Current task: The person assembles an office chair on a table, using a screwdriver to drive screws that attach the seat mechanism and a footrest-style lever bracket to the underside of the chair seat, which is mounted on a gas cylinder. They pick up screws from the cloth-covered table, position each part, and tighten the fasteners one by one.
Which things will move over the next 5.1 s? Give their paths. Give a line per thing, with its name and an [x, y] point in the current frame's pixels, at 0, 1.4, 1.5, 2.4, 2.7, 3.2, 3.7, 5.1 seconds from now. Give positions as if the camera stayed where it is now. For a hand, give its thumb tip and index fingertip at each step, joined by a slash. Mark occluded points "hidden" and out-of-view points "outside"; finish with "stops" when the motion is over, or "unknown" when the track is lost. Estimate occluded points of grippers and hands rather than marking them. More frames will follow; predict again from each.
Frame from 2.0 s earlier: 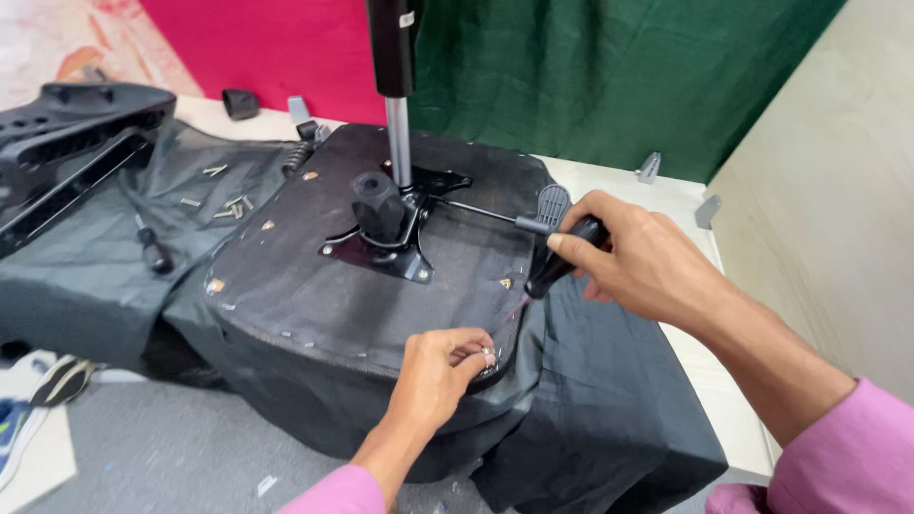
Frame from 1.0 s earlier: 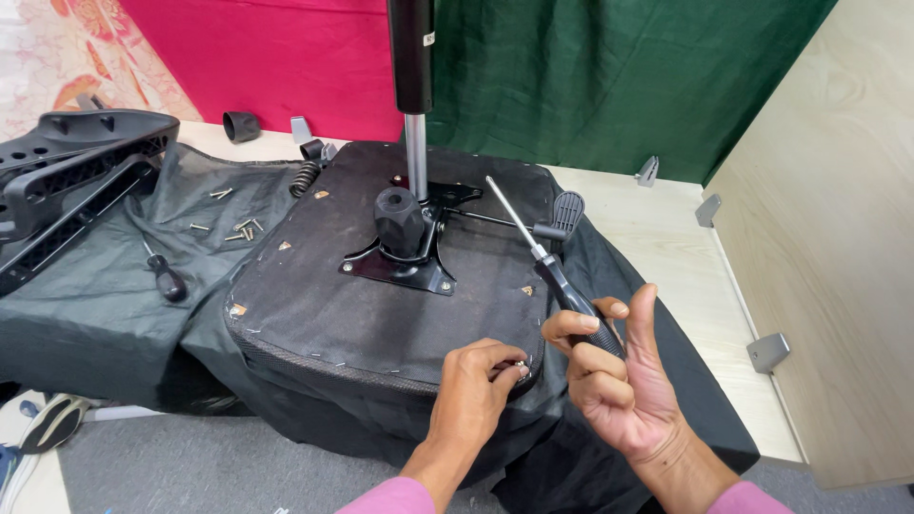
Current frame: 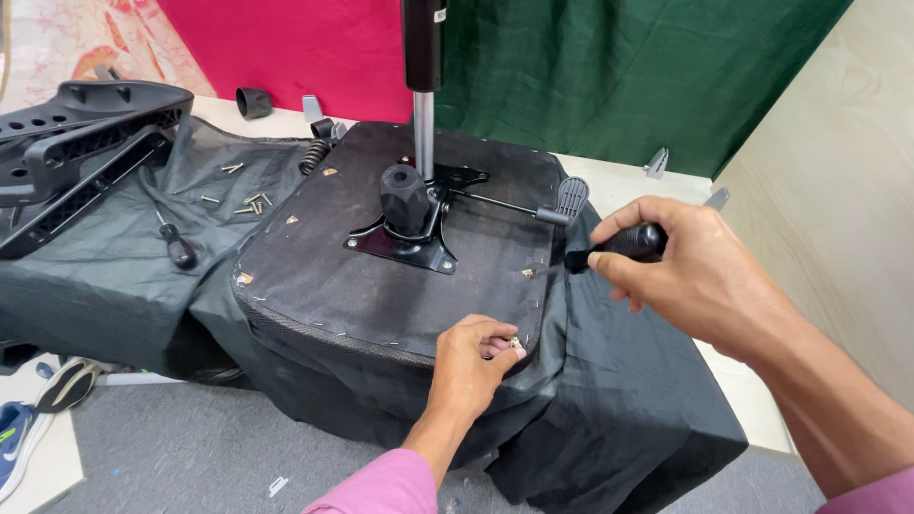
black-handled screwdriver: [597, 254] [560, 276] [555, 276] [545, 280] [536, 274] [544, 267] [539, 277] [550, 280]
right hand: [603, 270]/[613, 246] [561, 262]/[568, 222] [557, 258]/[559, 209] [493, 270]/[509, 222] [518, 244]/[588, 249] [528, 267]/[534, 239] [547, 239]/[614, 255] [560, 243]/[582, 237]

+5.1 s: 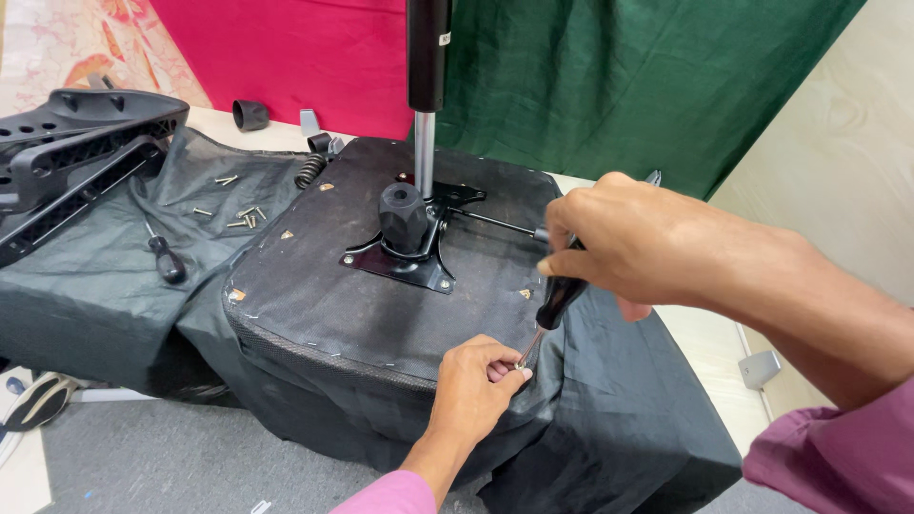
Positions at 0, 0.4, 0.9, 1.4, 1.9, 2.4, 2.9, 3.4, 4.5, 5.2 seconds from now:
black-handled screwdriver: [554, 304] [534, 310] [548, 309] [539, 296] [562, 297] [550, 292] [556, 296] [550, 294] [542, 292] [541, 292]
left hand: [525, 371]/[520, 357] [533, 373]/[514, 355] [553, 341]/[536, 325] [564, 325]/[558, 307] [570, 325]/[557, 295] [565, 315]/[548, 284] [565, 320]/[551, 292] [567, 307]/[549, 270] [562, 322]/[565, 291] [559, 317]/[558, 276]
right hand: [565, 267]/[586, 261] [531, 278]/[603, 296] [534, 276]/[582, 278] [558, 288]/[555, 265] [554, 265]/[519, 268] [577, 273]/[594, 260] [562, 251]/[625, 266] [527, 288]/[539, 232] [529, 296]/[549, 283] [544, 276]/[553, 269]

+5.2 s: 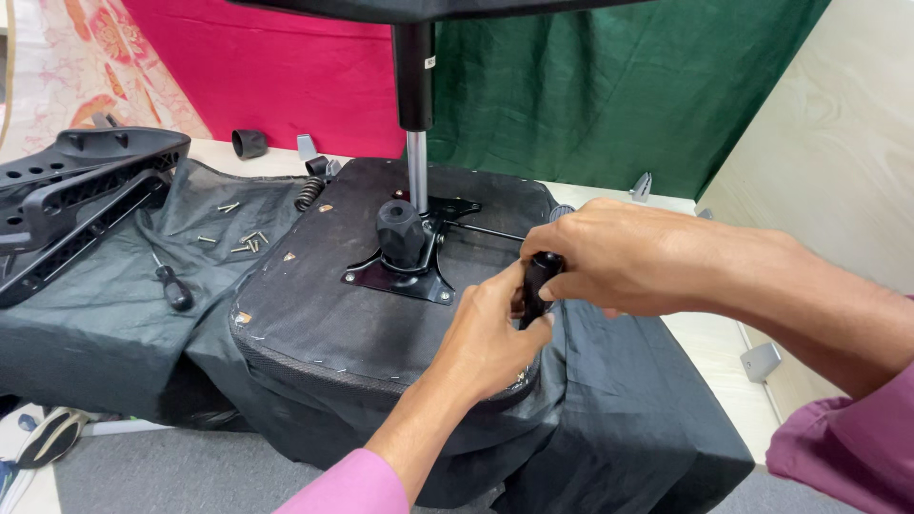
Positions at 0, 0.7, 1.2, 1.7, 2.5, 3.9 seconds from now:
left hand: [553, 325]/[550, 285] [548, 322]/[543, 286] [562, 313]/[526, 250] [557, 322]/[540, 243] [563, 329]/[522, 262] [551, 331]/[529, 243]
right hand: [535, 286]/[545, 278] [524, 307]/[545, 290] [531, 264]/[603, 265] [536, 293]/[541, 261] [537, 271]/[618, 278] [531, 269]/[599, 284]

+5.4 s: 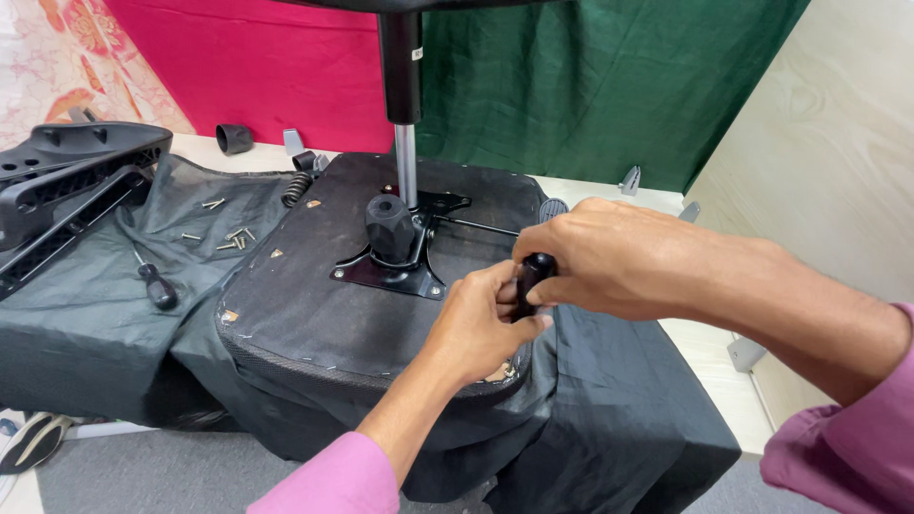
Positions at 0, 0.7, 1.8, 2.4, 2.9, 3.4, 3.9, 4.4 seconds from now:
black-handled screwdriver: [528, 296] [531, 300] [537, 306] [530, 313] [539, 315] [502, 319] [311, 322] [239, 270]
small silver screw: [508, 371] hidden [510, 375] [511, 375] [512, 374] [518, 378] stops
left hand: [550, 322]/[547, 287] [550, 331]/[540, 267] [551, 337]/[542, 292] [557, 334]/[551, 295] [546, 338]/[553, 319] [507, 376]/[502, 346] [297, 316]/[298, 300] [188, 280]/[190, 268]
right hand: [515, 298]/[530, 279] [507, 294]/[528, 280] [536, 312]/[556, 289] [511, 289]/[596, 301] [515, 296]/[589, 309] [476, 299]/[525, 301] [311, 335]/[356, 346] [245, 269]/[259, 294]

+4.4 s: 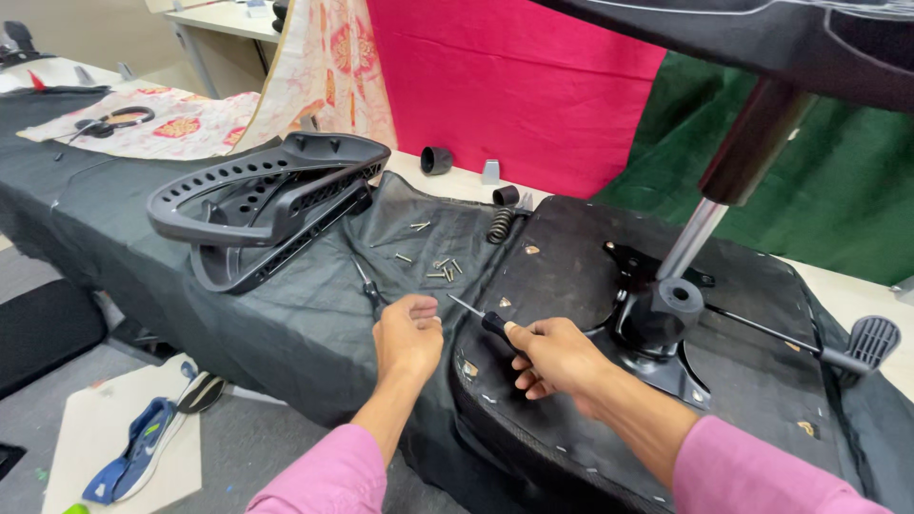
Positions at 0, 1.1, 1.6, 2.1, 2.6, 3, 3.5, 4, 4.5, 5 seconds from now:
black-handled screwdriver: [497, 326] [524, 285] [619, 286] outside outside outside outside outside outside outside
small silver screw: [436, 276] [446, 283] [524, 306] [744, 391] [907, 433] [872, 423] [880, 440] [896, 439] stops
left hand: [433, 318]/[432, 304] [449, 293]/[453, 283] [517, 310]/[528, 300] [747, 397]/[747, 380] [907, 446]/[892, 412] [874, 430]/[854, 405] [883, 442]/[862, 418] [903, 445]/[887, 423] [903, 446]/[888, 427] [908, 437]/[889, 425]
right hand: [509, 328]/[511, 356] [551, 264]/[552, 295] [667, 245]/[667, 294] outside outside outside outside outside outside outside

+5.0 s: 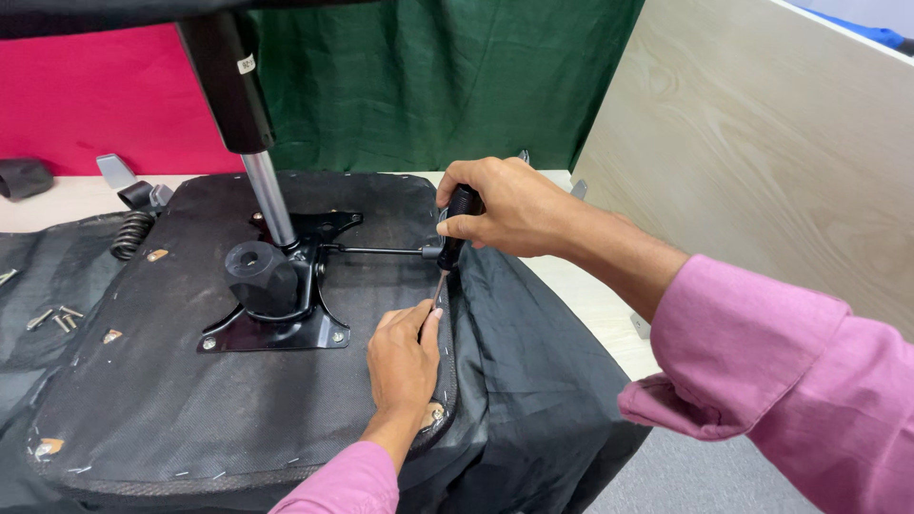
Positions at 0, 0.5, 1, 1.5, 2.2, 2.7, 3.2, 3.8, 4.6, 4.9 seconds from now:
black-handled screwdriver: [451, 250] [446, 249] [435, 244] [428, 238] [426, 245] [428, 241] [432, 249] stops
left hand: [436, 309]/[432, 303] [433, 321]/[418, 301] [437, 311]/[425, 302] [438, 307]/[426, 302] [435, 306]/[428, 295] [436, 303]/[434, 290] [436, 303]/[437, 294] [440, 303]/[438, 298] [446, 285]/[445, 276] [443, 289]/[439, 274]
right hand: [444, 229]/[446, 206] [449, 236]/[443, 198] [405, 218]/[468, 212] [413, 231]/[415, 202] [396, 223]/[458, 202] [412, 235]/[408, 201] [413, 216]/[491, 210] [415, 228]/[472, 211] [408, 232]/[464, 211] [424, 228]/[486, 214]

